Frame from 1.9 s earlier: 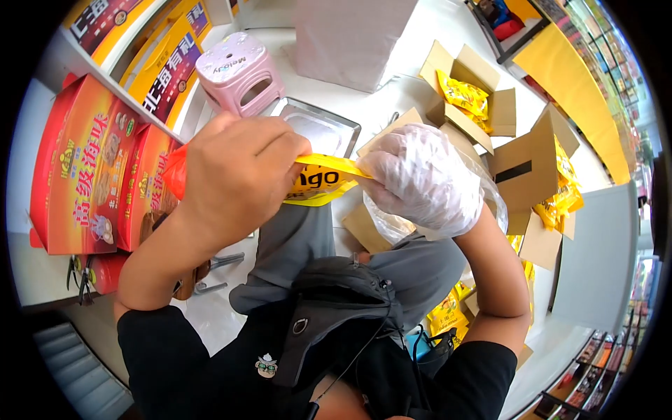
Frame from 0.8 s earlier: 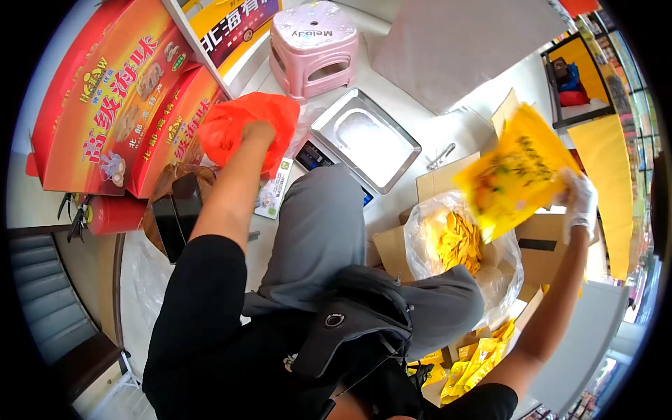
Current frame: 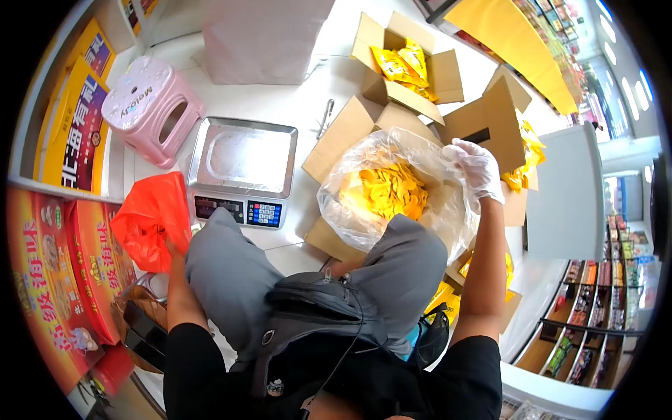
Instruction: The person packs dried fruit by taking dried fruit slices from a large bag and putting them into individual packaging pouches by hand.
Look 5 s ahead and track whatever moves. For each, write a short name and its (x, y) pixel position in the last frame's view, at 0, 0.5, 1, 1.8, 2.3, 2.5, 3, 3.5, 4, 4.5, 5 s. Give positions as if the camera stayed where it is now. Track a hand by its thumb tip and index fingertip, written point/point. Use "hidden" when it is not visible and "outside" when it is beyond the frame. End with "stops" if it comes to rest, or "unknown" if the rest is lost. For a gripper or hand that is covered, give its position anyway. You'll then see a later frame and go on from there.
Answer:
yellow Mango pouch: hidden hidden (137, 240) (243, 153) (318, 139) (315, 147) (307, 148) (302, 154) (308, 169) (295, 148) (325, 160)
left hand: (178, 237)/(176, 237) (185, 238)/(185, 238) (116, 232)/(114, 224) (178, 110)/(149, 90) (311, 153)/(301, 162) (334, 160)/(318, 167) (333, 163)/(319, 172) (284, 149)/(282, 145) (300, 162)/(306, 154) (284, 148)/(287, 140) (378, 214)/(382, 204)
right hand: (454, 149)/(453, 143) (428, 175)/(427, 168) (378, 172)/(373, 162) (301, 161)/(290, 151) (316, 198)/(306, 170) (326, 193)/(317, 173) (327, 163)/(329, 164) (332, 161)/(329, 160) (337, 161)/(334, 159) (320, 173)/(315, 167) (312, 172)/(310, 170)

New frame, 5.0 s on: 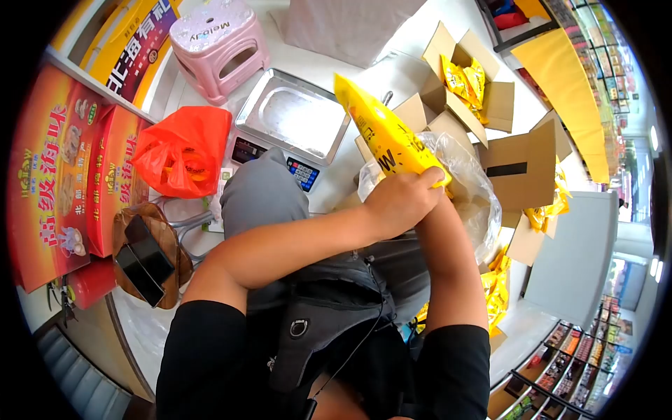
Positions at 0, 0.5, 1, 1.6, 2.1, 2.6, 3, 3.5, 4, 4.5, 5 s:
yellow Mango pouch: (388, 134) (393, 106) (397, 123) (387, 124) (387, 131) (390, 133) (396, 137) (404, 160) (419, 185) (429, 192) (460, 195)
handful of dried mango slices: hidden hidden hidden hidden hidden hidden hidden hidden (412, 187) (421, 195) (477, 201)
left hand: (428, 194)/(433, 186) (370, 112)/(384, 100) (381, 112)/(398, 91) (370, 109)/(388, 89) (364, 112)/(385, 95) (367, 113)/(386, 97) (373, 116)/(396, 99) (379, 137)/(397, 118) (396, 173)/(409, 154) (406, 185)/(424, 163) (449, 202)/(468, 177)
right hand: (368, 144)/(366, 142) (353, 122)/(352, 120) (414, 189)/(426, 174) (412, 191)/(419, 182) (414, 192)/(420, 182) (412, 197)/(417, 190) (403, 196)/(407, 190) (404, 192)/(405, 190) (401, 196)/(402, 194) (413, 206)/(425, 198) (486, 215)/(490, 206)

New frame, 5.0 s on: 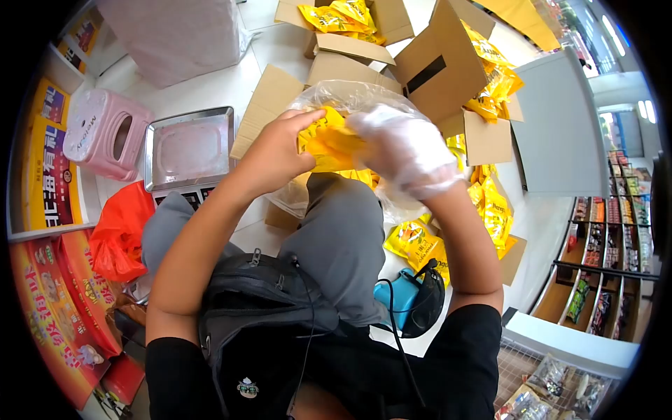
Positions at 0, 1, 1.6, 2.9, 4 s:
yellow Mango pouch: (320, 142) (303, 148) (237, 157) (255, 161) (253, 151)
left hand: (308, 159)/(323, 115) (274, 153)/(295, 112) (228, 157)/(238, 118) (244, 166)/(260, 123) (226, 146)/(236, 105)
right hand: (365, 147)/(365, 133) (359, 142)/(356, 137) (332, 181)/(341, 170) (356, 162)/(362, 165) (298, 163)/(288, 149)

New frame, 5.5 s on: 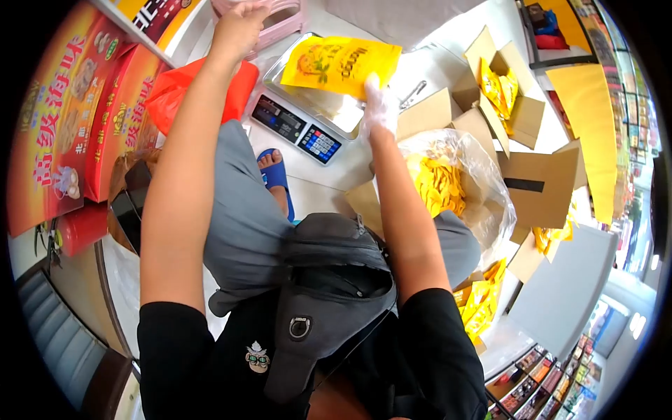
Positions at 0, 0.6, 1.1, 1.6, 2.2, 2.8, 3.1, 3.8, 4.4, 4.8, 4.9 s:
yellow Mango pouch: (339, 65) (334, 101) (334, 101) (338, 100) (336, 100) (339, 100) (340, 93) (347, 91) (349, 81) stops
left hand: (264, 12)/(262, 15) (259, 14)/(260, 15) (261, 15)/(261, 16) (330, 104)/(342, 87) (335, 101)/(342, 85) (355, 100)/(355, 82) (362, 124)/(355, 115) (357, 112)/(348, 114) (364, 93)/(356, 92) (357, 82)/(347, 81) (363, 87)/(350, 82)
right hand: (358, 88)/(366, 79) (376, 149)/(358, 153) (375, 149)/(358, 152) (353, 132)/(357, 134) (367, 115)/(367, 118) (362, 119)/(363, 119) (359, 110)/(352, 112) (371, 109)/(359, 109) (365, 106)/(364, 105) (367, 99)/(367, 101) (362, 96)/(363, 101)

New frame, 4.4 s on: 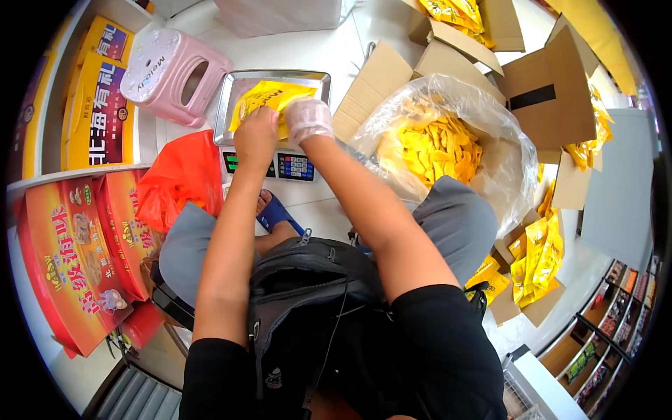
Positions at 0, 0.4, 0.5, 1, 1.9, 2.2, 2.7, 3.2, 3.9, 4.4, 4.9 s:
yellow Mango pouch: (270, 104) (268, 104) (269, 103) (268, 107) (262, 121) (263, 125) (263, 125) (263, 125) (256, 117) (237, 118) (191, 279)
dried mango slice: hidden hidden hidden hidden hidden (303, 93) (449, 141) (302, 126) (373, 89) hidden hidden
left hand: (277, 113)/(271, 117) (269, 105)/(261, 109) (277, 106)/(265, 107) (282, 122)/(274, 112) (280, 151)/(270, 129) (221, 117)/(210, 94) (175, 129)/(166, 113) (178, 135)/(167, 120) (304, 123)/(308, 115) (162, 117)/(171, 61) (98, 310)/(70, 252)
right hand: (295, 119)/(295, 118) (291, 112)/(296, 112) (284, 112)/(291, 115) (277, 119)/(274, 123) (314, 117)/(318, 115) (317, 96)/(322, 105) (463, 133)/(465, 136) (323, 118)/(330, 127) (393, 88)/(396, 93) (208, 108)/(231, 85) (216, 372)/(211, 327)

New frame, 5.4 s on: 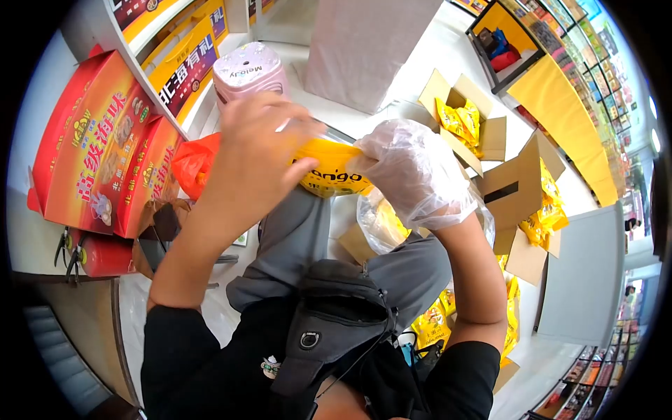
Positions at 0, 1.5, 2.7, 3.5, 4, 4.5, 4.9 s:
yellow Mango pouch: (331, 168) (348, 162) (300, 179) (319, 183) (455, 147) (452, 114) (452, 114)
left hand: (303, 157)/(307, 125) (288, 131)/(303, 120) (352, 162)/(374, 152) (348, 138)/(361, 129) (270, 103)/(269, 102) (412, 164)/(402, 163) (382, 177)/(374, 178)
right hand: (368, 163)/(370, 159) (332, 166)/(335, 159) (393, 190)/(399, 183) (383, 170)/(385, 158) (484, 109)/(488, 123) (411, 116)/(410, 114) (410, 114)/(384, 104)

